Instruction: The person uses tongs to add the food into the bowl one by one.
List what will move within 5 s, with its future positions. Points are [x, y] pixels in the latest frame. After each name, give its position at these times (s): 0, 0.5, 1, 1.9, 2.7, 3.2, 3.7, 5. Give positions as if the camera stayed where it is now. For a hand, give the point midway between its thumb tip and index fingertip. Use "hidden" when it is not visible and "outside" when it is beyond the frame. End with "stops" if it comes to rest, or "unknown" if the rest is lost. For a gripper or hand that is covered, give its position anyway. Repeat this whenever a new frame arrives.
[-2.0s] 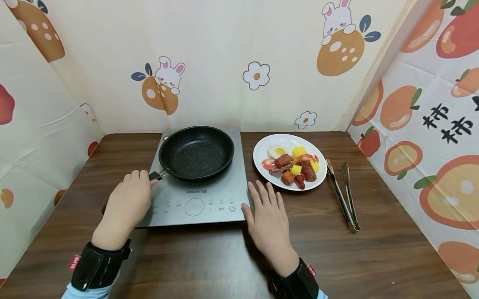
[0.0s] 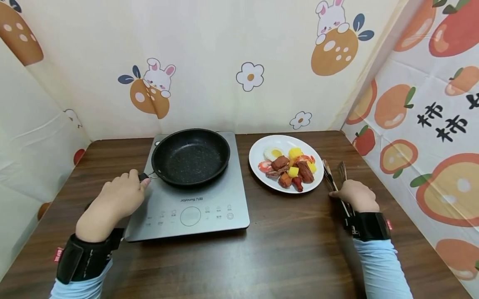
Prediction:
metal tongs: [340, 189] [347, 159] [305, 147] [293, 155] [290, 149] [286, 152] [285, 154] [267, 136]
fried egg: [275, 153] [275, 153] [275, 153] [275, 153] [270, 147] [267, 148] [267, 149] [247, 131]
right hand: [341, 197] [353, 166] [312, 156] [299, 166] [299, 161] [295, 164] [293, 166] [280, 154]

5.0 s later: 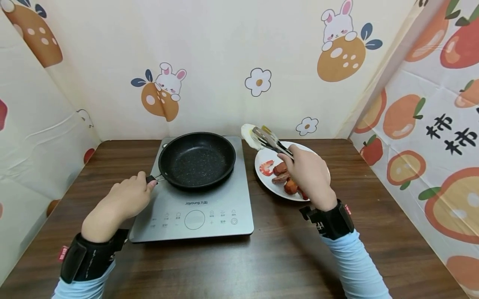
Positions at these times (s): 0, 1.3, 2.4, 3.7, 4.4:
metal tongs: [275, 145] [218, 152] [216, 157] [216, 157] [233, 153]
fried egg: [254, 136] [197, 152] [197, 157] stops
right hand: [286, 160] [228, 162] [226, 164] [227, 167] [245, 164]

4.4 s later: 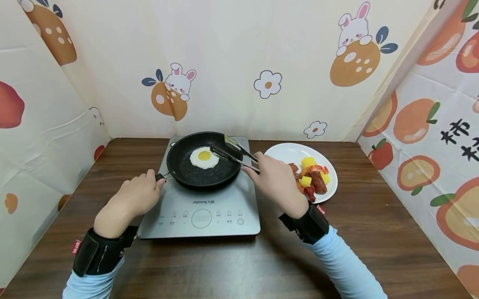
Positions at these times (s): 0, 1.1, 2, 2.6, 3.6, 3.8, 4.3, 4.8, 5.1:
metal tongs: [239, 155] [318, 161] [322, 166] [321, 164] [320, 160] [320, 160] [305, 154] [282, 147] [267, 145]
yellow corn cob piece: [308, 163] [308, 163] [308, 163] [308, 163] [308, 158] [306, 157] [292, 151] [267, 142] [253, 139]
right hand: [251, 167] [327, 169] [329, 174] [328, 173] [331, 171] [328, 171] [316, 165] [291, 162] [275, 160]

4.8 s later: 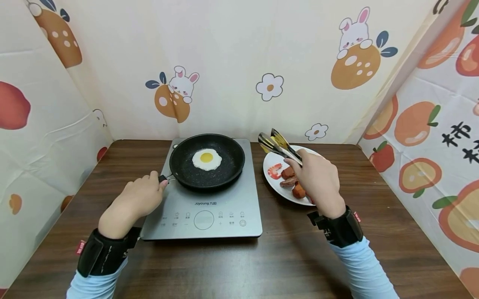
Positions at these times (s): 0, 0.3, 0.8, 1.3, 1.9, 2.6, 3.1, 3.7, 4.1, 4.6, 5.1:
metal tongs: [284, 149] [269, 146] [234, 154] [212, 168] [206, 168] [204, 167] [203, 170] [204, 168] [206, 167] [214, 168] [222, 171]
yellow corn cob piece: [269, 144] [256, 140] [221, 150] [199, 167] [193, 168] stops
right hand: [293, 163] [277, 162] [245, 168] [223, 179] [215, 178] [215, 177] [214, 179] [215, 177] [217, 179] [224, 177] [234, 179]

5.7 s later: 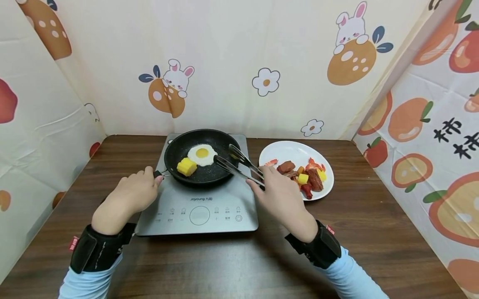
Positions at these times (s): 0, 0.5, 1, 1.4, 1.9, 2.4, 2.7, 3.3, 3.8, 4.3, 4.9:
metal tongs: [245, 169] [279, 169] [318, 176] [328, 181] [329, 186] [329, 185] [330, 185] [330, 179] [313, 169] [283, 156] [235, 156]
long reddish-brown meat piece: [315, 179] [315, 179] [315, 179] [315, 179] [315, 179] [313, 177] [313, 177] [311, 171] [294, 162] [262, 149] [216, 155]
right hand: [253, 179] [288, 181] [327, 190] [339, 200] [339, 205] [339, 202] [340, 202] [341, 198] [324, 186] [294, 173] [246, 170]

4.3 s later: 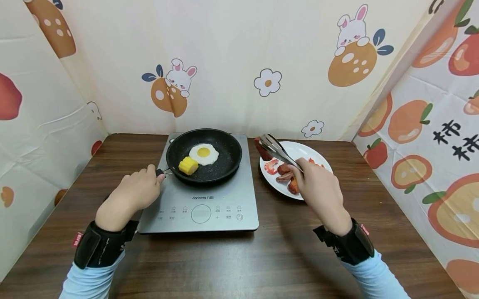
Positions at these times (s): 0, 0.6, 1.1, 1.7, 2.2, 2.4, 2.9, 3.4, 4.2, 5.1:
metal tongs: [284, 155] [237, 155] [223, 163] [222, 160] [221, 163] [221, 163] [222, 163] [229, 163] [257, 163] [311, 171]
long reddish-brown meat piece: [263, 149] [218, 154] [207, 165] stops
right hand: [295, 173] [248, 169] [234, 176] [234, 174] [232, 174] [232, 174] [233, 176] [241, 177] [268, 178] [320, 185]

